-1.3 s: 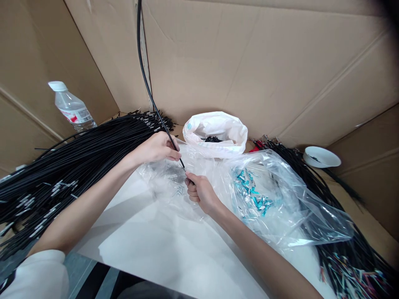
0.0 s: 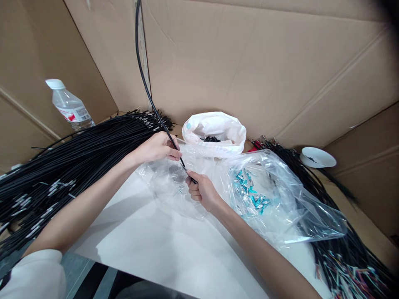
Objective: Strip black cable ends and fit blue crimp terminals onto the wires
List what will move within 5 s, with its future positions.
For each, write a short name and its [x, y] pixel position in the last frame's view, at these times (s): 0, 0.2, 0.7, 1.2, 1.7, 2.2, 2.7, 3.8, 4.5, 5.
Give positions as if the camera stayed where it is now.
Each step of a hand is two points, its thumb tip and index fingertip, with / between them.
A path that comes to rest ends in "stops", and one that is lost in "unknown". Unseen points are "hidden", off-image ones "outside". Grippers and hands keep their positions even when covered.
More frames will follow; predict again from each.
black cable: [150, 98] [151, 98] [149, 99] [149, 99] [145, 101] [143, 102] [144, 102] [146, 101] [140, 101] [139, 100]

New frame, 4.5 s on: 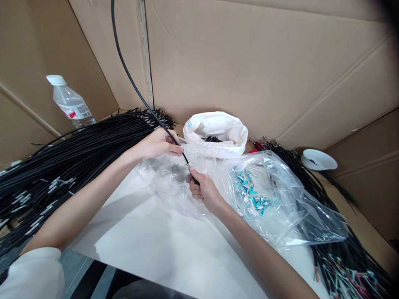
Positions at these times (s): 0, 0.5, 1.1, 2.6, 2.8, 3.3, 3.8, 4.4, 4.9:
black cable: [142, 99] [141, 98] [134, 96] [111, 185] [111, 188] [110, 191] [110, 198] [110, 201] [110, 205]
black thread snips: [194, 178] [193, 177] [198, 169] [193, 170] [193, 170] [195, 177] [193, 170] stops
left hand: [187, 151]/[181, 146] [186, 150]/[180, 146] [185, 144]/[176, 141] [175, 167]/[167, 168] [176, 169]/[167, 171] [174, 167]/[167, 168] [174, 170]/[167, 172] [174, 170]/[169, 172] [175, 173]/[170, 175]
right hand: [188, 165]/[189, 181] [187, 168]/[189, 180] [190, 166]/[196, 179] [179, 172]/[194, 179] [174, 174]/[190, 180] [182, 170]/[190, 176] [175, 176]/[194, 180] stops

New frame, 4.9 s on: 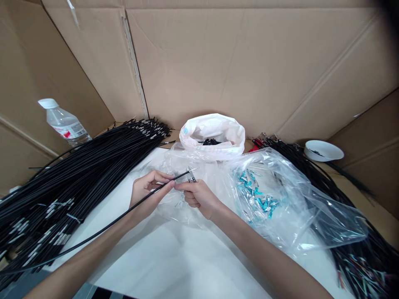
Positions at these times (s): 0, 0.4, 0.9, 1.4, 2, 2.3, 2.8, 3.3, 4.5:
black cable: [107, 227] [109, 229] [102, 223] [98, 213] [88, 153] [110, 111] [117, 119] [116, 117] [125, 117]
black thread snips: [192, 179] [191, 180] [195, 183] [194, 190] [198, 197] [193, 193] stops
left hand: [174, 183]/[168, 186] [174, 185]/[170, 188] [169, 176]/[164, 178] [169, 174]/[165, 175] [172, 171]/[167, 176] [178, 170]/[173, 174] [181, 169]/[175, 173] [177, 167]/[171, 170] [181, 171]/[175, 171]
right hand: [175, 187]/[194, 189] [178, 190]/[194, 191] [187, 173]/[191, 186] [191, 182]/[187, 192] [192, 187]/[190, 198] [187, 183]/[187, 195] [187, 178]/[192, 194] [189, 182]/[196, 199] [187, 184]/[194, 198]

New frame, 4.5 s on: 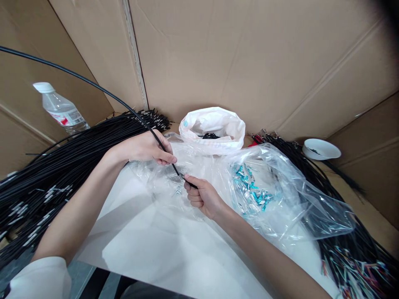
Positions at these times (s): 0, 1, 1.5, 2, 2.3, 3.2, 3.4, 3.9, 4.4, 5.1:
black cable: [123, 103] [122, 105] [123, 105] [123, 106] [122, 106] [125, 109] [124, 109] [119, 109] [123, 109] [130, 109]

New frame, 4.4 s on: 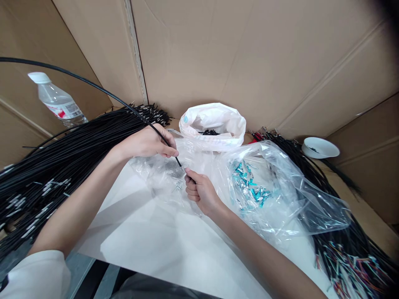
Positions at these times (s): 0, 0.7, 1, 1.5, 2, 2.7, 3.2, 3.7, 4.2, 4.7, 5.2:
black cable: [122, 101] [128, 102] [126, 101] [129, 100] [129, 99] [121, 98] [119, 97] [117, 103] [115, 106] [114, 104] [118, 102]
black thread snips: [190, 176] [188, 173] [187, 173] [187, 175] [186, 174] [189, 175] [191, 165] [198, 161] [198, 160] [200, 159] [202, 159]
left hand: [180, 154]/[176, 154] [181, 151]/[175, 151] [180, 150]/[174, 150] [180, 152]/[174, 151] [178, 153]/[172, 152] [174, 146]/[170, 146] [174, 148]/[170, 148] [176, 143]/[169, 143] [175, 142]/[169, 143] [173, 144]/[165, 145] [174, 147]/[157, 149]
right hand: [185, 168]/[190, 181] [185, 166]/[189, 178] [184, 165]/[188, 177] [185, 168]/[189, 179] [185, 168]/[187, 179] [186, 165]/[188, 181] [178, 168]/[186, 171] [182, 164]/[196, 170] [183, 163]/[191, 166] [184, 167]/[194, 170] [188, 168]/[197, 171]

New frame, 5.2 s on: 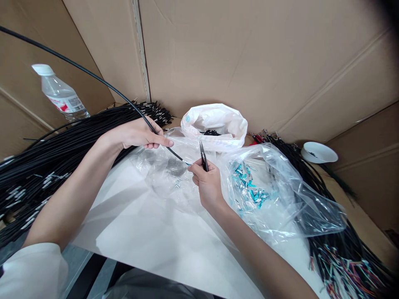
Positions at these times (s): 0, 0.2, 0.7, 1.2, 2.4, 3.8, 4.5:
black cable: [123, 97] [115, 100] [90, 169] [89, 175] [94, 168] stops
black thread snips: [204, 158] [211, 153] [200, 157] [200, 157] [186, 171] [186, 168] [192, 178]
left hand: [177, 146]/[160, 147] [177, 140]/[161, 144] [162, 155]/[152, 167] [162, 153]/[152, 167] [156, 150]/[144, 164] stops
right hand: [189, 167]/[198, 170] [193, 158]/[202, 162] [181, 158]/[190, 164] [182, 159]/[193, 166] [186, 167]/[193, 187] [186, 167]/[197, 187] [186, 168]/[195, 185]

